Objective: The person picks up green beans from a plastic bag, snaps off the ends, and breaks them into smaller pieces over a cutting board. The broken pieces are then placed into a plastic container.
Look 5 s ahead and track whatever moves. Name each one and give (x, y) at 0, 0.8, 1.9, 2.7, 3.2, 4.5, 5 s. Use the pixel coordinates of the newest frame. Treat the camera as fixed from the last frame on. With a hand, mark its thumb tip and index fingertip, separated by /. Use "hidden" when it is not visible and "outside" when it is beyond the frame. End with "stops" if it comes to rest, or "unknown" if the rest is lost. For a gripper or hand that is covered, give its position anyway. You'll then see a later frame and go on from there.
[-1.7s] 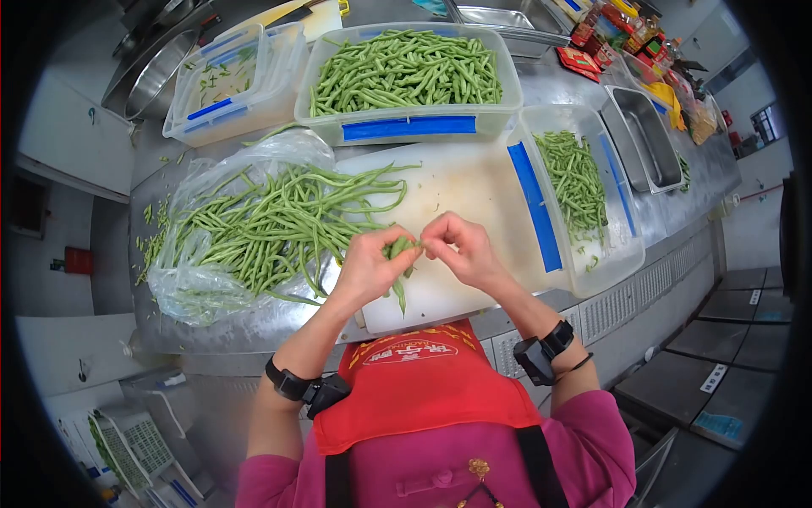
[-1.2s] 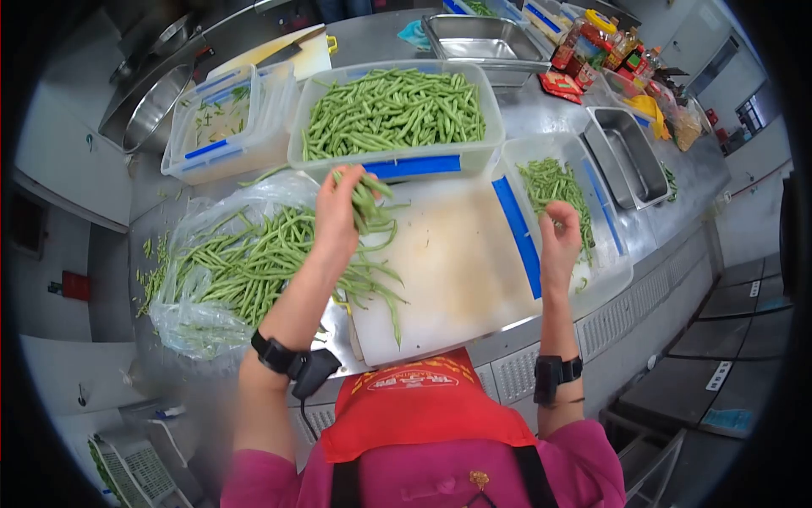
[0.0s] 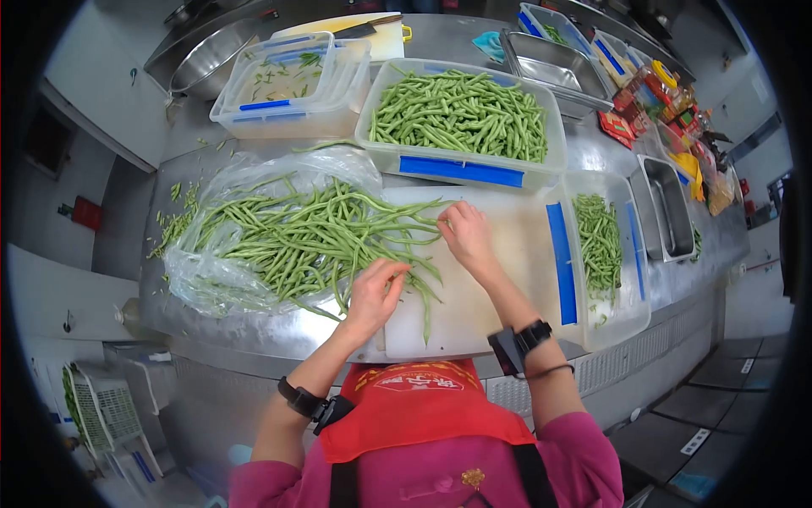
thin green bean: hidden (473, 234) (480, 271) (478, 286) (366, 301) (358, 255) (391, 316)
very long green bean: hidden hidden hidden hidden hidden (430, 222) (482, 268)
left hand: (401, 280)/(405, 269) (416, 247)/(418, 235) (460, 308)/(463, 304) (470, 295)/(465, 291) (368, 263)/(364, 270) (353, 212)/(352, 200) (405, 271)/(401, 270)
right hand: (443, 223)/(446, 222) (609, 243)/(619, 234) (491, 245)/(479, 252) (477, 277)/(477, 286) (589, 244)/(600, 233) (538, 275)/(537, 264) (500, 233)/(494, 220)

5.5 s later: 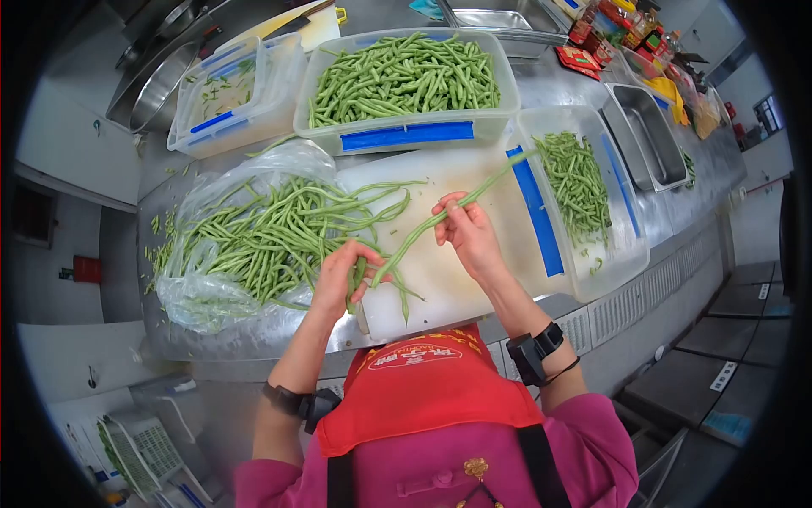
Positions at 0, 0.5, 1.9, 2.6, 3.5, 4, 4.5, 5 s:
very long green bean: (438, 218) (428, 230) (414, 274) (389, 274) hidden hidden hidden hidden
slender green bean: hidden hidden hidden hidden hidden hidden (407, 279) (349, 245)
left hand: (367, 249)/(370, 251) (416, 305)/(412, 297) (415, 308)/(404, 301) (402, 274)/(388, 272) (353, 44)/(344, 47) (356, 283)/(361, 272) (398, 286)/(402, 272) (281, 234)/(287, 220)
right hand: (451, 205)/(442, 202) (436, 205)/(427, 211) (415, 228)/(408, 240) (403, 263)/(404, 259) (551, 245)/(547, 246) (424, 292)/(430, 285) (415, 283)/(415, 278) (554, 204)/(556, 191)

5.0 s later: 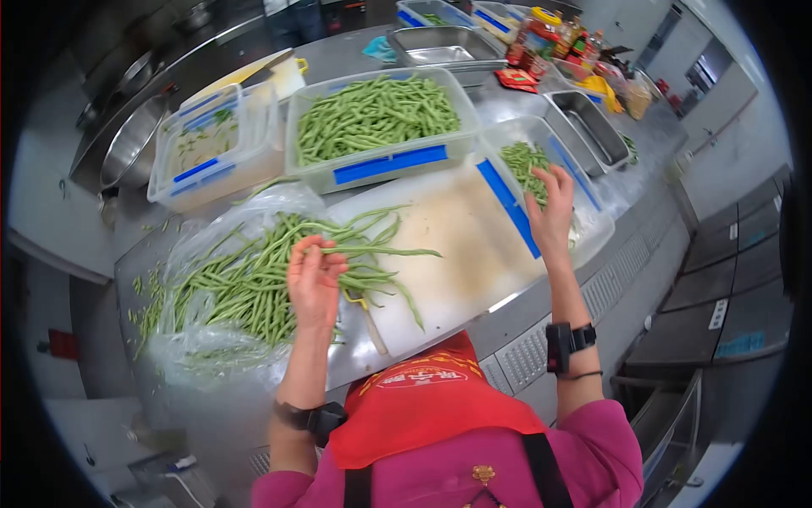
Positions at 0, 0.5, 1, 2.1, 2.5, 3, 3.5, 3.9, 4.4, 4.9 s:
slender green bean: (378, 250) (385, 256) (382, 252) (405, 277) (341, 301) hidden hidden hidden hidden hidden
long curved green bean: (406, 296) (406, 296) (406, 296) (406, 296) (406, 296) (417, 301) (408, 269) (376, 255) (438, 232) (438, 230)
left hand: (312, 249)/(315, 237) (344, 285)/(363, 284) (370, 291)/(382, 300) (400, 286)/(399, 282) (336, 273)/(335, 264) (421, 303)/(420, 288) (414, 276)/(416, 264) (385, 254)/(384, 245) (378, 269)/(381, 257) (406, 283)/(406, 297)
right hand: (532, 186)/(532, 176) (406, 230)/(395, 234) (389, 231)/(381, 232) (411, 263)/(404, 269) (496, 200)/(507, 178) (425, 297)/(430, 291) (422, 266)/(428, 266) (460, 213)/(456, 217) (448, 246)/(436, 235) (430, 236)/(425, 229)

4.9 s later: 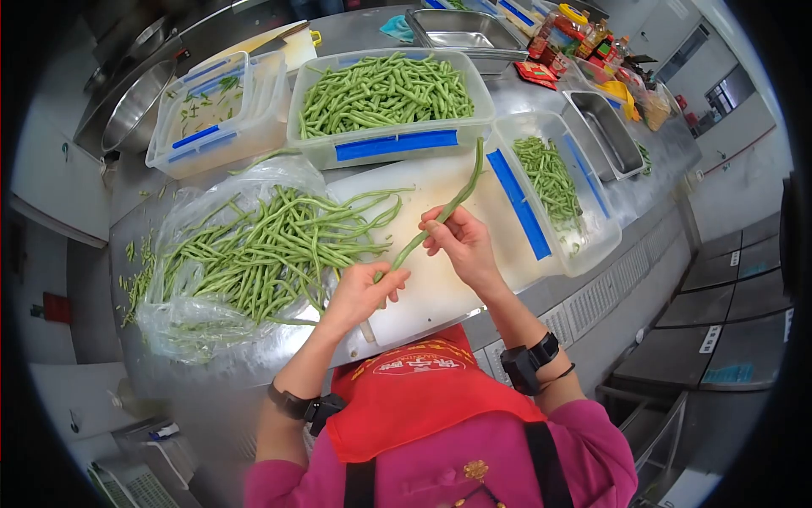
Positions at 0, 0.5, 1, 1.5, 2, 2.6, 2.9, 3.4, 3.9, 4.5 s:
long curved green bean: (440, 218) (437, 218) (425, 225) (420, 248) (411, 254) (382, 259) (395, 256) (330, 212) hidden hidden
left hand: (400, 273)/(398, 287) (382, 259)/(391, 252) (402, 265)/(390, 267) (367, 245)/(378, 248) (409, 276)/(396, 275) (396, 267)/(385, 267) (402, 260)/(395, 255) (320, 182)/(325, 184) (410, 50)/(394, 48) (478, 90)/(471, 73)
right hand: (430, 225)/(425, 216) (432, 225)/(425, 220) (446, 200)/(434, 200) (425, 221)/(423, 220) (418, 227)/(417, 232) (401, 252)/(401, 255) (405, 249)/(403, 254) (555, 179)/(562, 166) (589, 221)/(590, 210) (613, 231)/(612, 224)

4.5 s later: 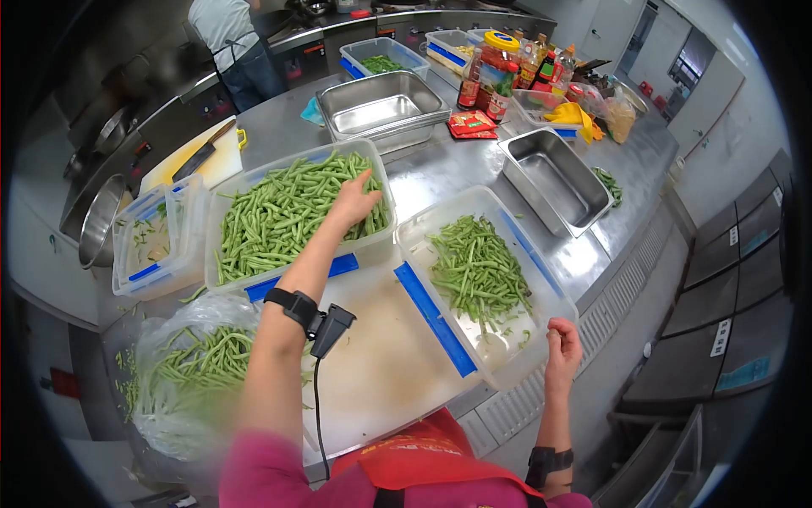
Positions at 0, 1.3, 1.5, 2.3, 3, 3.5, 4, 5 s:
green bean: hidden (271, 401) (288, 418) (272, 423) (320, 398) (320, 402) (317, 404) (291, 407)
left hand: (375, 194)/(368, 170) (276, 409)/(271, 398) (291, 423)/(287, 416) (271, 433)/(274, 429) (266, 418)/(275, 410) (305, 428)/(300, 427) (269, 427)/(281, 434) (305, 413)/(303, 410)
right hand: (553, 332)/(553, 324) (281, 414)/(281, 411) (297, 426)/(299, 423) (336, 399)/(331, 398) (327, 383)/(322, 377) (326, 378)/(326, 377) (320, 374)/(322, 374) (297, 402)/(306, 401)

